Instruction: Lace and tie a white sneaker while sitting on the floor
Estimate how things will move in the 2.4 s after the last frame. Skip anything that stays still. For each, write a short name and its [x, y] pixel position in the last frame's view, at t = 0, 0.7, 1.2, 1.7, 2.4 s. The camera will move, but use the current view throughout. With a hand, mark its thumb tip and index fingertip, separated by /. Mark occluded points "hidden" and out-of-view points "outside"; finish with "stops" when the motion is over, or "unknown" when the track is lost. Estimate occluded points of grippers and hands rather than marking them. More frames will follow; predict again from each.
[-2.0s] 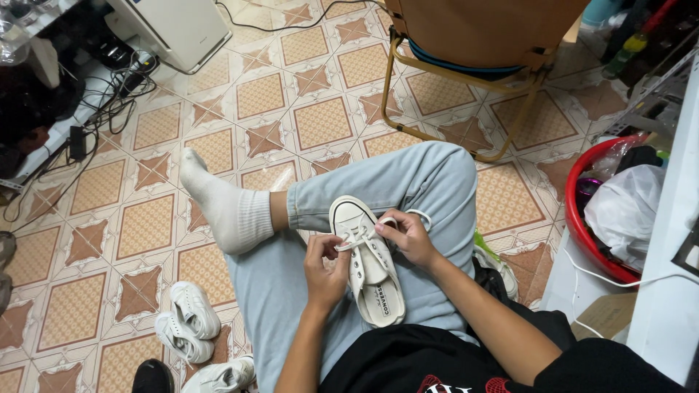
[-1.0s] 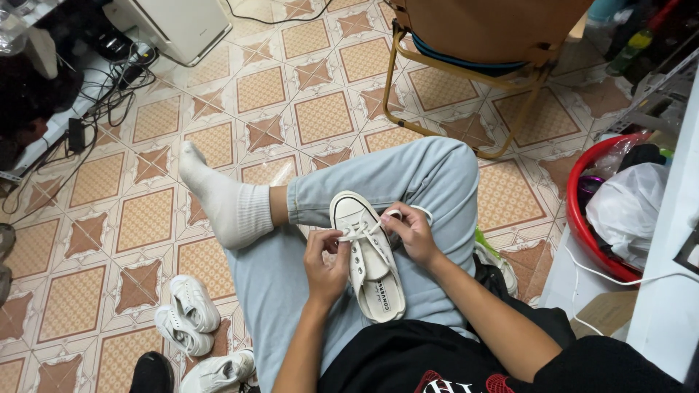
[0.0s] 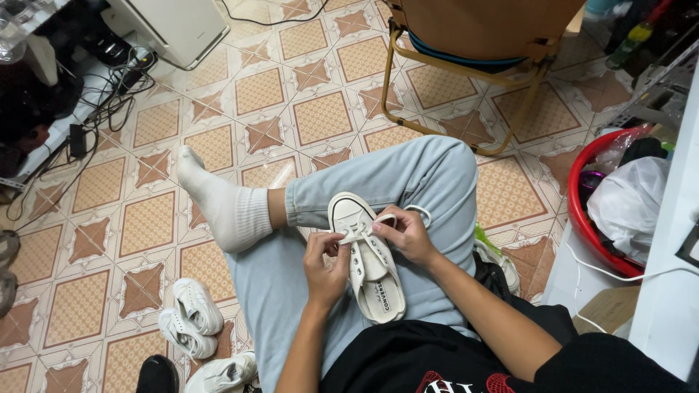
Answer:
white shoelace: [359, 233] [363, 230] [366, 231] [370, 230] [377, 226]
right hand: [373, 228]/[373, 227] [372, 228]/[373, 223] [382, 217]/[381, 219] [399, 210]/[400, 217] [401, 207]/[405, 216]

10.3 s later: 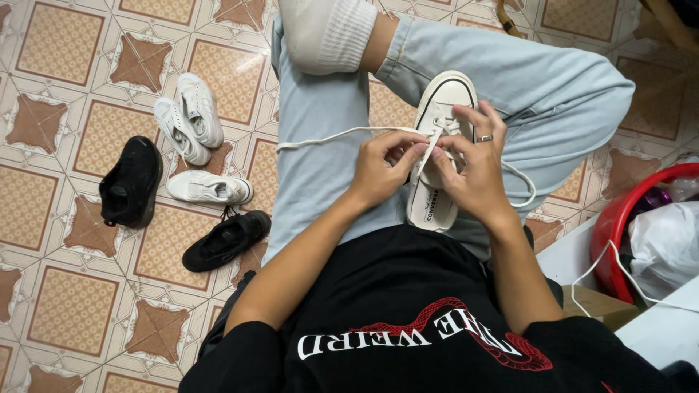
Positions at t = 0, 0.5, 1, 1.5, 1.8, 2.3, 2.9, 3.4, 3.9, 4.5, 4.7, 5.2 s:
white shoelace: [434, 139] [428, 137] [425, 143] [416, 146] [413, 145] [408, 146] [402, 150] [403, 152] [402, 154] [426, 148] [437, 149] [437, 149]
left hand: [424, 145]/[425, 140] [398, 131]/[400, 128] [361, 128]/[362, 128] [295, 146]/[291, 142] [240, 154]/[239, 153] [164, 167]/[166, 172] [92, 184]/[98, 189] [56, 204]/[63, 209] [116, 203]/[120, 207] [365, 147]/[365, 141] [423, 144]/[415, 140] [421, 146]/[410, 154]
right hand: [430, 148]/[436, 148] [446, 148]/[447, 154] [469, 155]/[468, 163] [503, 151]/[502, 166] [502, 145]/[501, 161] [477, 158]/[485, 163] [457, 172]/[468, 159] [459, 173]/[458, 157] [463, 169]/[462, 142] [443, 175]/[467, 150] [441, 187]/[466, 162] [444, 186]/[461, 155]

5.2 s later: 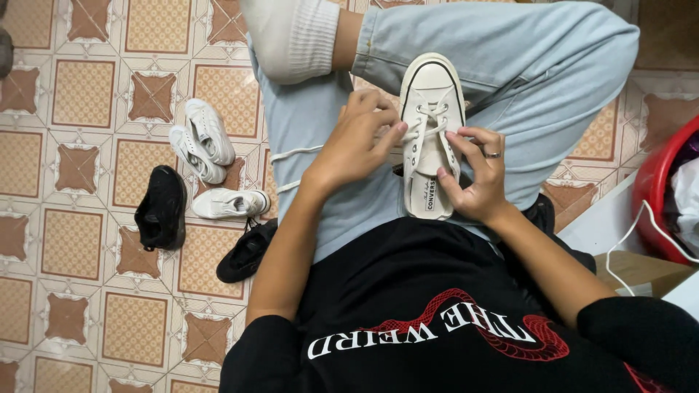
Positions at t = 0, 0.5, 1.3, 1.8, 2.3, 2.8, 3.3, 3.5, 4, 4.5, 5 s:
white shoelace: [417, 131] [397, 139] [377, 151] [382, 151] [387, 151] [405, 144] [425, 132] stops
left hand: [400, 131]/[392, 141] [316, 196]/[316, 202] [4, 374]/outside unknown
right hand: [435, 166]/[446, 131] [435, 168]/[446, 133] [441, 168]/[447, 135] [436, 166]/[444, 133] [437, 170]/[444, 138] [439, 165]/[447, 138] [442, 163]/[451, 142] stops

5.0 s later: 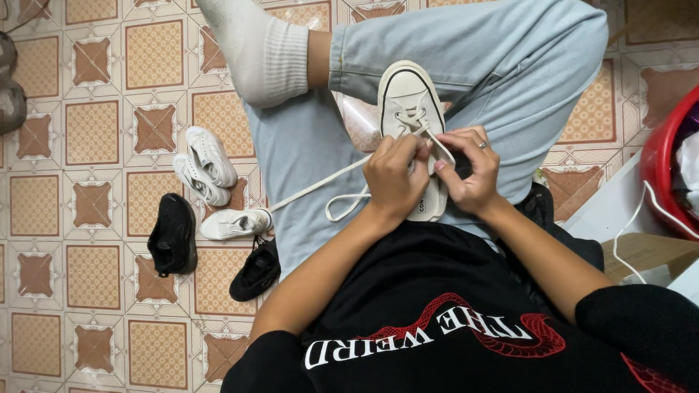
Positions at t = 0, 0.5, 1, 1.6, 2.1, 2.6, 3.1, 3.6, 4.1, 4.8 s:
white shoelace: [411, 130] [411, 130] [413, 131] [418, 143] [419, 145] [404, 150] [402, 152] [408, 148] [401, 151] [426, 140]
left hand: [430, 144]/[422, 161] [422, 146]/[420, 162] [417, 152]/[421, 152] [416, 158]/[406, 144] [361, 177]/[360, 170] [354, 192]/[347, 201] [348, 206]/[332, 201] [355, 193]/[342, 186] [372, 205]/[354, 192] [386, 171]/[382, 159]
right hand: [433, 160]/[437, 136] [437, 141]/[429, 134] [432, 143]/[432, 140] [456, 132]/[462, 133] [520, 110]/[521, 109] [440, 136]/[438, 130] [455, 141]/[463, 143] [492, 124]/[496, 123] [444, 142]/[446, 138] [539, 96]/[539, 99]

